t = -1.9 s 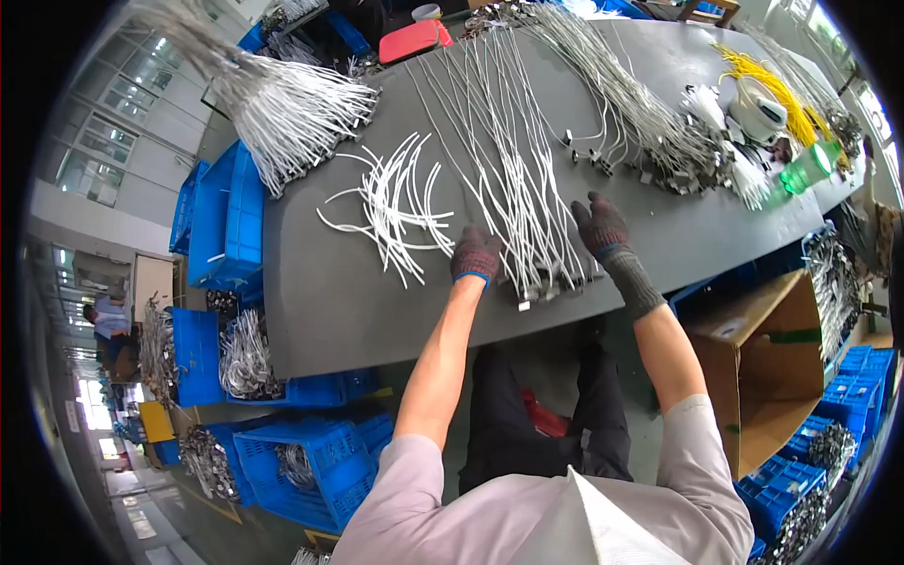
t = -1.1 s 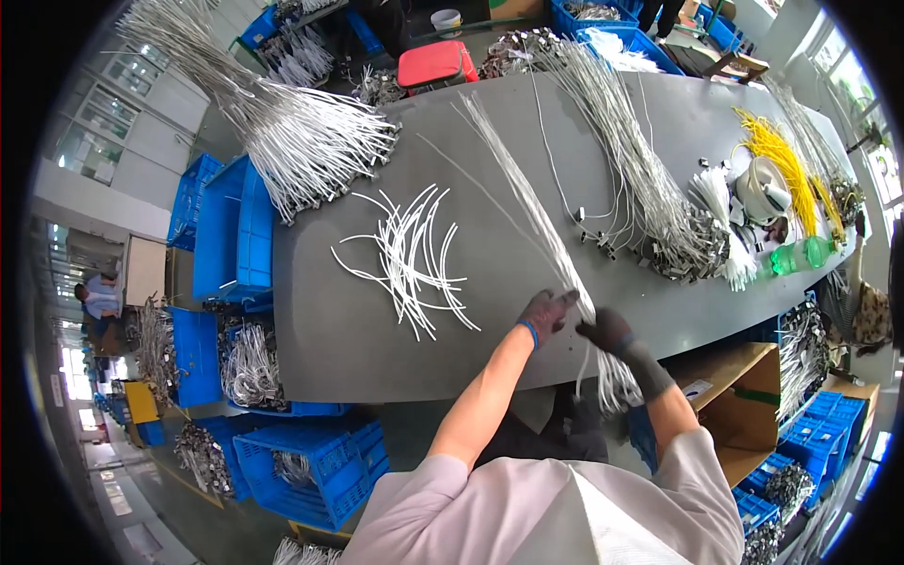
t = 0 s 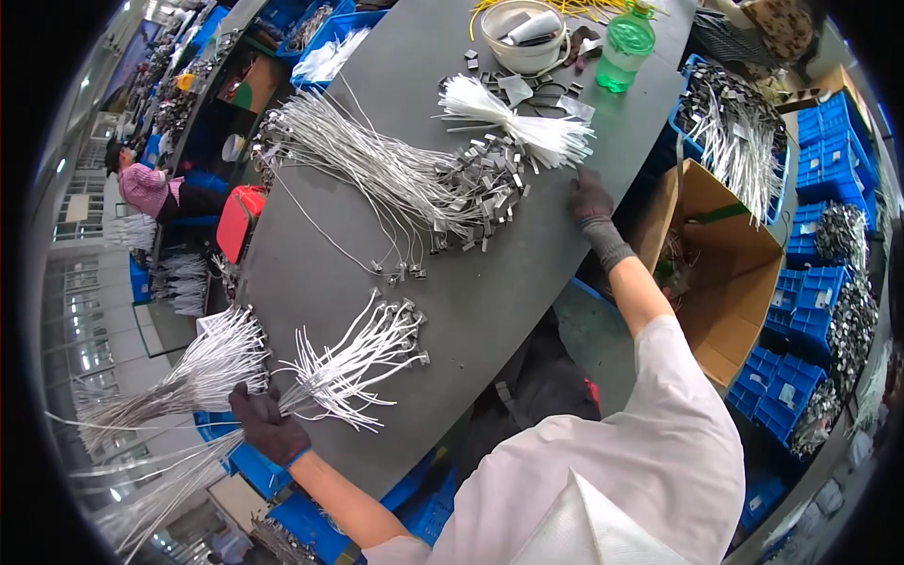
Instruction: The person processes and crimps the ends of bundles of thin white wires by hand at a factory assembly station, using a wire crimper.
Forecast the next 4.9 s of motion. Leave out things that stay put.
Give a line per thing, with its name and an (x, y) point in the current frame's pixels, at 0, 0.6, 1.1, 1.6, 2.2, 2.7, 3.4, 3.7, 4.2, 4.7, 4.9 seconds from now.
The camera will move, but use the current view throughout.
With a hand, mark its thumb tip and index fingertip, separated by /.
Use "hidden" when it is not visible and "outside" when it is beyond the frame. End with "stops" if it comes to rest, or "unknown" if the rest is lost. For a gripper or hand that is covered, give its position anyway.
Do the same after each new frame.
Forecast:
bundle of white-sleeved wires: (282, 405) (275, 429) (280, 371) (306, 381) (320, 364) (310, 363) (294, 391) (304, 386) (313, 365) (310, 381) (316, 380)
white tie strip: hidden (547, 230) (285, 373) (300, 398) (320, 428) (261, 398) (249, 429) (304, 430) (307, 415) (276, 425) (314, 438)
left hand: (226, 402)/(239, 386) (242, 417)/(237, 401) (275, 413)/(279, 399) (296, 419)/(318, 430) (309, 429)/(306, 423) (277, 409)/(286, 393) (283, 428)/(282, 415) (293, 419)/(287, 410) (261, 432)/(270, 423) (299, 424)/(292, 408) (290, 430)/(293, 418)
right hand: (573, 181)/(576, 172) (567, 294)/(572, 292) (313, 405)/(326, 405) (351, 479)/(343, 468) (340, 429)/(360, 431) (267, 393)/(254, 386) (300, 444)/(308, 442) (296, 423)/(289, 422) (320, 405)/(315, 396) (294, 435)/(307, 431) (308, 439)/(305, 433)

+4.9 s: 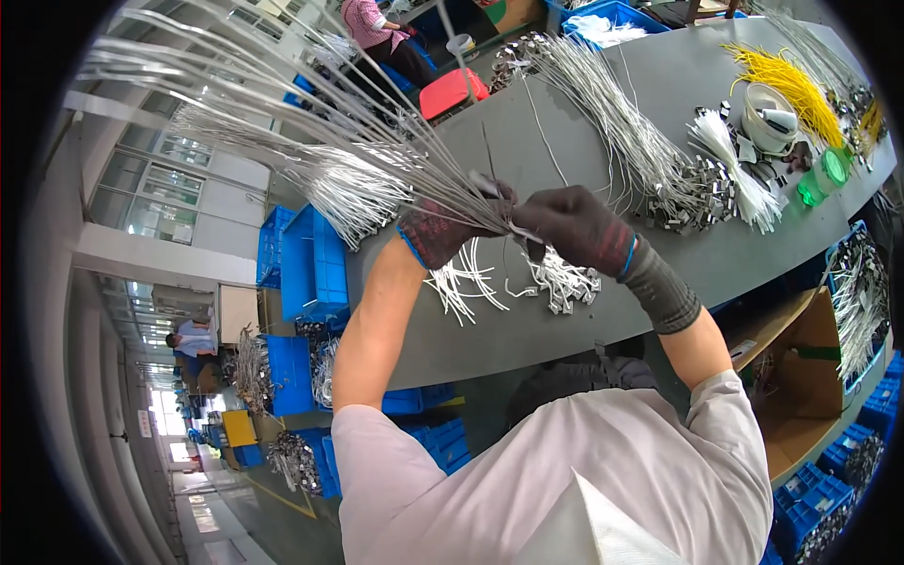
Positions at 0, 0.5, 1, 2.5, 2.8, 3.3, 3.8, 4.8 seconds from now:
bundle of white-sleeved wires: (494, 222) (482, 226) (438, 260) (298, 248) stops
thin wire with metal connector: hidden hidden hidden hidden hidden (623, 164) (659, 298) (615, 344)
white sleeve tube: hidden hidden hidden hidden (489, 292) (480, 281) (565, 280) (502, 233)
left hand: (501, 211)/(510, 206) (490, 220)/(487, 214) (447, 228)/(452, 228) (424, 322)/(419, 328) (505, 305)/(498, 314) (503, 308)/(505, 314) (570, 346)/(573, 344) (567, 284)/(570, 286)
right hand: (525, 224)/(520, 221) (516, 227)/(518, 224) (498, 288)/(486, 259) (622, 280)/(631, 272) (618, 226)/(631, 222) (614, 220)/(626, 222) (666, 453)/(670, 451) (662, 499)/(662, 492)

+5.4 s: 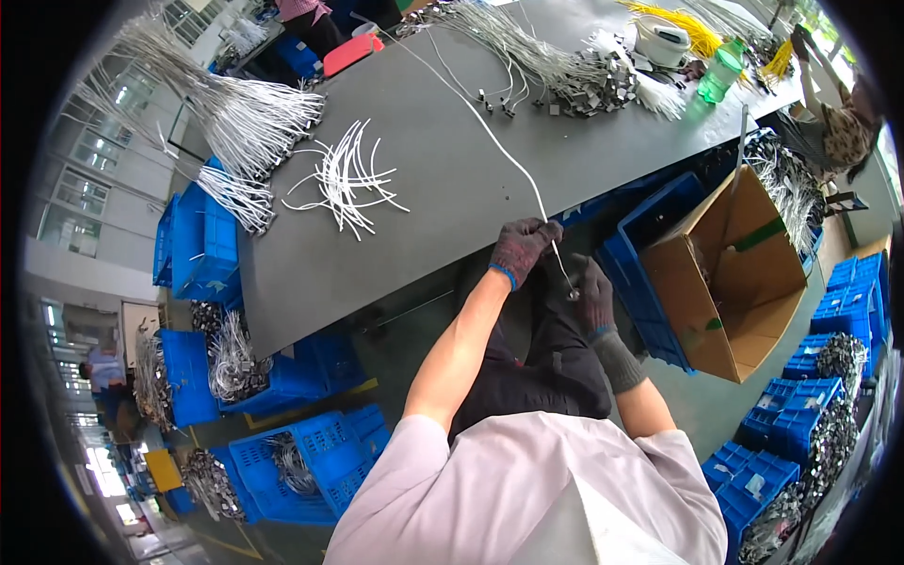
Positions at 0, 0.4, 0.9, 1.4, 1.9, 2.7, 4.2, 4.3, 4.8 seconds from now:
thin wire with metal connector: (487, 130) (451, 112) (429, 120) stops
white sleeve tube: (525, 172) (480, 159) (445, 157) stops
thin wire with metal connector: hidden hidden (512, 72) (579, 142) (584, 249) (534, 245) (424, 143) (422, 140) (392, 141)
white sleeve tube: hidden hidden (370, 180) (381, 181) (509, 187) (471, 131) (463, 162) (460, 157) (428, 161)
left hand: (553, 224)/(556, 236) (519, 225)/(521, 220) (409, 209)/(395, 217) (427, 219)/(429, 224) (569, 218)/(570, 220) (512, 177)/(513, 184) (535, 241)/(537, 244) (529, 235)/(530, 240) (445, 182)/(441, 192)
right hand: (586, 268)/(574, 266) (526, 205)/(507, 221) (505, 113)/(524, 115) (600, 257)/(597, 254) (622, 456)/(623, 453) (632, 434)/(630, 436) (553, 241)/(524, 245) (548, 235)/(517, 239) (515, 133)/(514, 119)

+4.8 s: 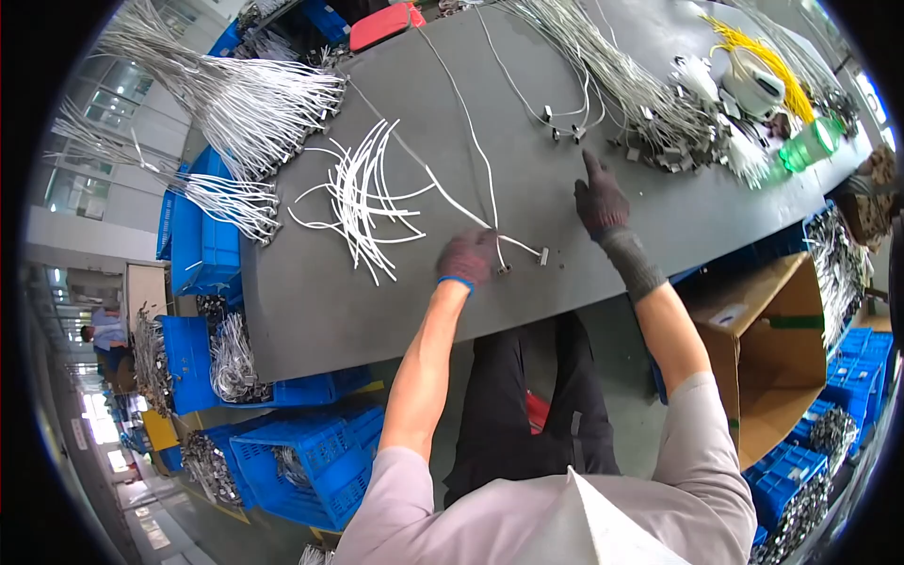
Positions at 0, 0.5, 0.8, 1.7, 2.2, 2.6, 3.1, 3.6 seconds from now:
thin wire with metal connector: hidden (604, 98) (612, 168) (618, 302) (580, 335) (569, 334) (568, 250) (532, 184)
white sleeve tube: hidden (378, 205) (400, 202) (517, 361) (374, 206) (413, 230) (576, 344) (593, 449)
left hand: (489, 232)/(481, 238) (416, 241)/(406, 249) (420, 260)/(417, 262) (602, 319)/(602, 322) (507, 190)/(511, 198) (497, 208)/(501, 213) (592, 288)/(593, 298) (592, 353)/(590, 338)
right hand: (584, 181)/(585, 161) (618, 172)/(622, 176) (642, 300)/(637, 303) (635, 494)/(636, 484) (639, 503)/(637, 494) (642, 508)/(642, 500) (625, 445)/(627, 438) (592, 341)/(575, 322)

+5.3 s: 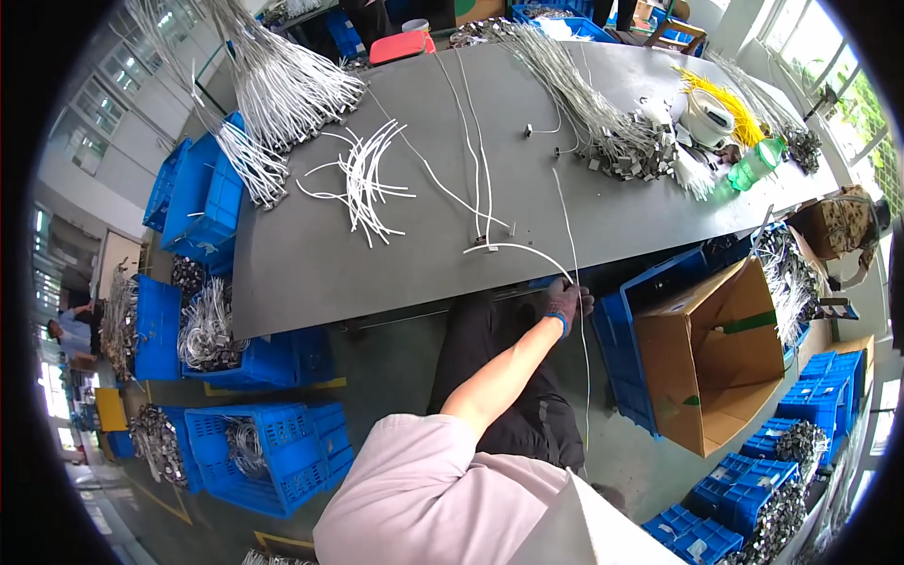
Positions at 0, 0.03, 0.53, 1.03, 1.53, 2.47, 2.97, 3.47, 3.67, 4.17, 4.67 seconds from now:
thin wire with metal connector: (581, 304) (580, 304) (564, 287) (554, 225) (550, 235) (514, 172) (480, 138) stops
white sleeve tube: (523, 247) (523, 244) (452, 136) (533, 189) (532, 219) (532, 218) (488, 195) stops
thin wire with metal connector: hidden hidden hidden hidden hidden hidden (563, 115) (559, 116) (572, 156) (576, 306) (564, 287)
white sleeve tube: hidden hidden hidden hidden hidden hidden hidden (373, 184) (382, 205) (527, 232) (430, 109)
left hand: (576, 280)/(574, 283) (575, 274)/(574, 277) (520, 180)/(518, 183) (560, 246)/(561, 258) (535, 223)/(543, 232) (555, 274)/(549, 268) (422, 196)/(417, 204) (399, 219)/(391, 225) (416, 224)/(417, 231) (576, 285)/(575, 288) (512, 148)/(513, 152)
right hand: (596, 492)/(591, 485) (595, 500)/(590, 494) (609, 491)/(605, 484) (580, 383)/(580, 376) (578, 354)/(566, 358) (581, 279)/(556, 285) (571, 161)/(575, 165) (576, 182)/(571, 187) (589, 257)/(590, 257) (601, 487)/(598, 480) (607, 505)/(605, 496)

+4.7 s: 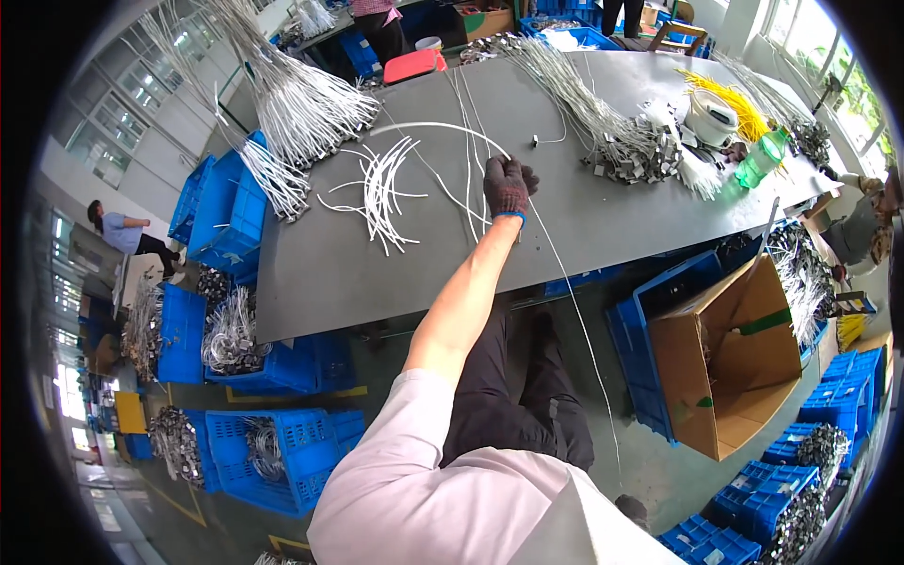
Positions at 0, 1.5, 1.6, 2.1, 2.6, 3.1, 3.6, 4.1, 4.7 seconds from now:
thin wire with metal connector: (571, 290) (483, 161) stops
white sleeve tube: (438, 124) (490, 207) stops
thin wire with metal connector: (557, 105) (557, 105) (557, 105) (554, 111) (551, 107) (617, 227) (598, 305) (572, 295) (555, 238)
white sleeve tube: hidden hidden hidden (380, 218) (401, 219) (436, 239) (550, 243) (439, 119) (538, 196)
left hand: (514, 157)/(516, 161) (432, 233)/(423, 245) (410, 241)/(401, 259) (407, 259)/(401, 267) (411, 268)/(404, 271) (463, 283)/(464, 284) (597, 290)/(595, 292) (515, 150)/(516, 156) (567, 253)/(566, 264)
right hand: (620, 512)/(618, 503) (548, 165)/(547, 178) (534, 161)/(544, 169) (551, 166)/(554, 169) (542, 160)/(546, 158) (622, 318)/(630, 311) (598, 505)/(596, 500) (622, 501)/(619, 495) (593, 396)/(594, 385)

